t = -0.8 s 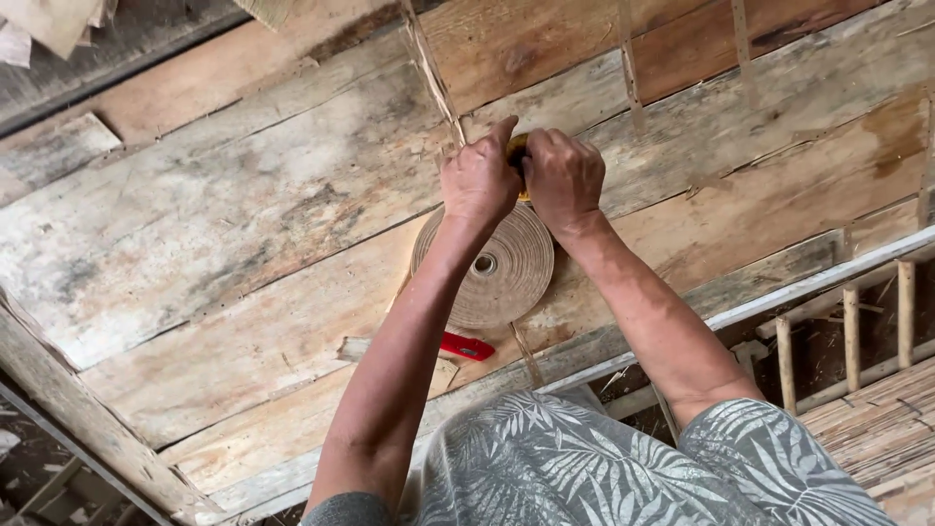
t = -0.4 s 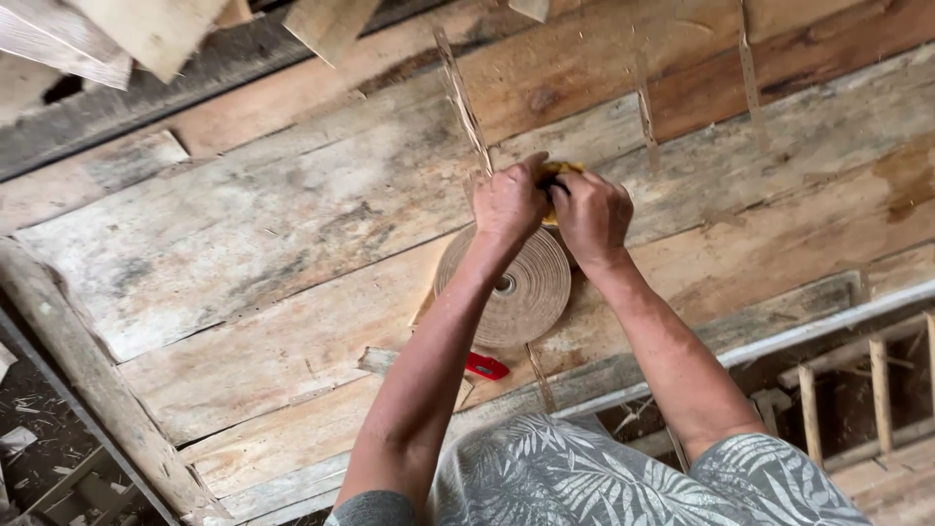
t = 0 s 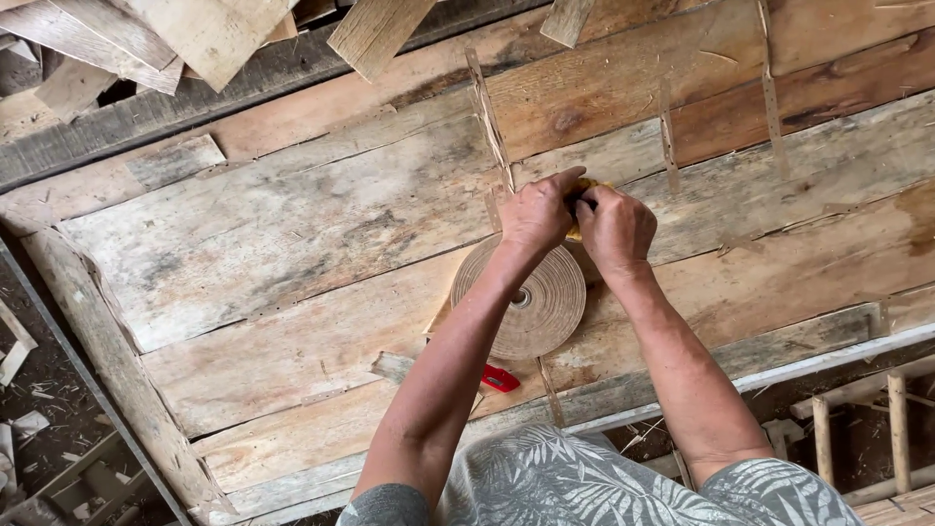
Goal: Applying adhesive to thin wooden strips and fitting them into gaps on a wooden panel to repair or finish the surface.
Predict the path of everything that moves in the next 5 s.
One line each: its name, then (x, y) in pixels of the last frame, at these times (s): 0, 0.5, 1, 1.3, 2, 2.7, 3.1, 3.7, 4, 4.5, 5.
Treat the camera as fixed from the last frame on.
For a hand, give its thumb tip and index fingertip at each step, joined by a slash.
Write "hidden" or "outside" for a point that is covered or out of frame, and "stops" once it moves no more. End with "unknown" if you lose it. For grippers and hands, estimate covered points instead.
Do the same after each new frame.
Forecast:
short strip of perforated brown paper tape: hidden hidden hidden (589, 233) (621, 218) (655, 202) (612, 230) (618, 221) (646, 216) (635, 273) (482, 384)
yellow sponge cloth: (580, 199) (581, 200) (584, 223) (593, 227) (603, 221) (610, 224) (611, 215) (613, 219) (610, 218) (585, 240) hidden
left hand: (574, 203)/(581, 174) (570, 207)/(574, 182) (567, 227)/(566, 208) (566, 224)/(558, 197) (579, 223)/(588, 205) (578, 222)/(582, 210) (595, 196)/(589, 186) (575, 215)/(583, 200) (577, 215)/(583, 196) (521, 318)/(521, 300) (306, 434)/(294, 418)
right hand: (576, 206)/(583, 200) (579, 207)/(585, 205) (597, 211)/(607, 214) (601, 231)/(606, 236) (605, 224)/(614, 228) (684, 214)/(684, 212) (638, 236)/(642, 241) (629, 226)/(641, 234) (672, 221)/(675, 227) (650, 296)/(657, 298) (493, 396)/(496, 397)

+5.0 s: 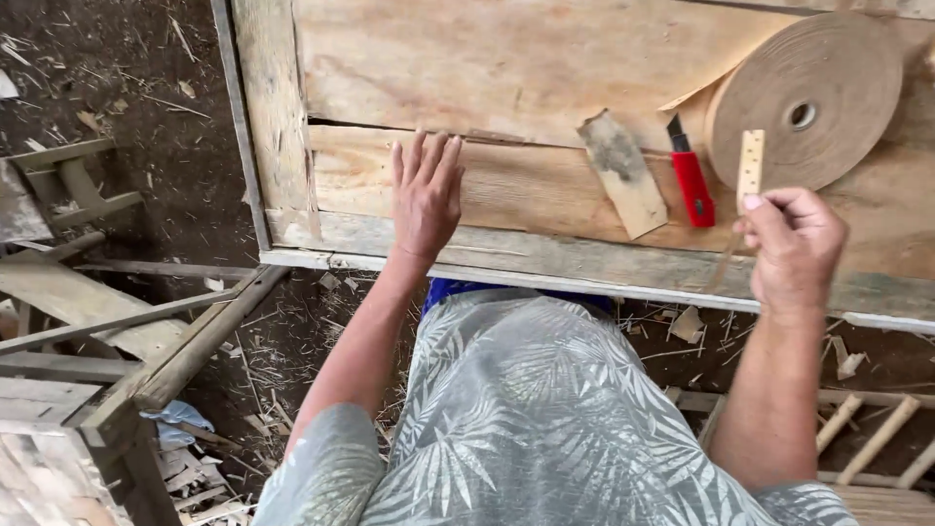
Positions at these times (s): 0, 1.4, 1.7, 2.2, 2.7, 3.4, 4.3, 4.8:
short strip of perforated brown paper tape: (749, 175) (487, 136) (488, 135) (489, 131) (491, 130) (485, 126) hidden hidden
left hand: (463, 167)/(460, 138) (480, 106)/(438, 53) (479, 103)/(437, 51) (478, 100)/(433, 50) (477, 99)/(434, 49) (473, 100)/(434, 48) (474, 107)/(443, 48) (452, 100)/(432, 44)
right hand: (749, 196)/(753, 199) (499, 152)/(505, 169) (501, 154)/(505, 171) (506, 148)/(511, 167) (509, 151)/(529, 163) (476, 197)/(484, 148) (468, 204)/(486, 152) (467, 172)/(462, 120)

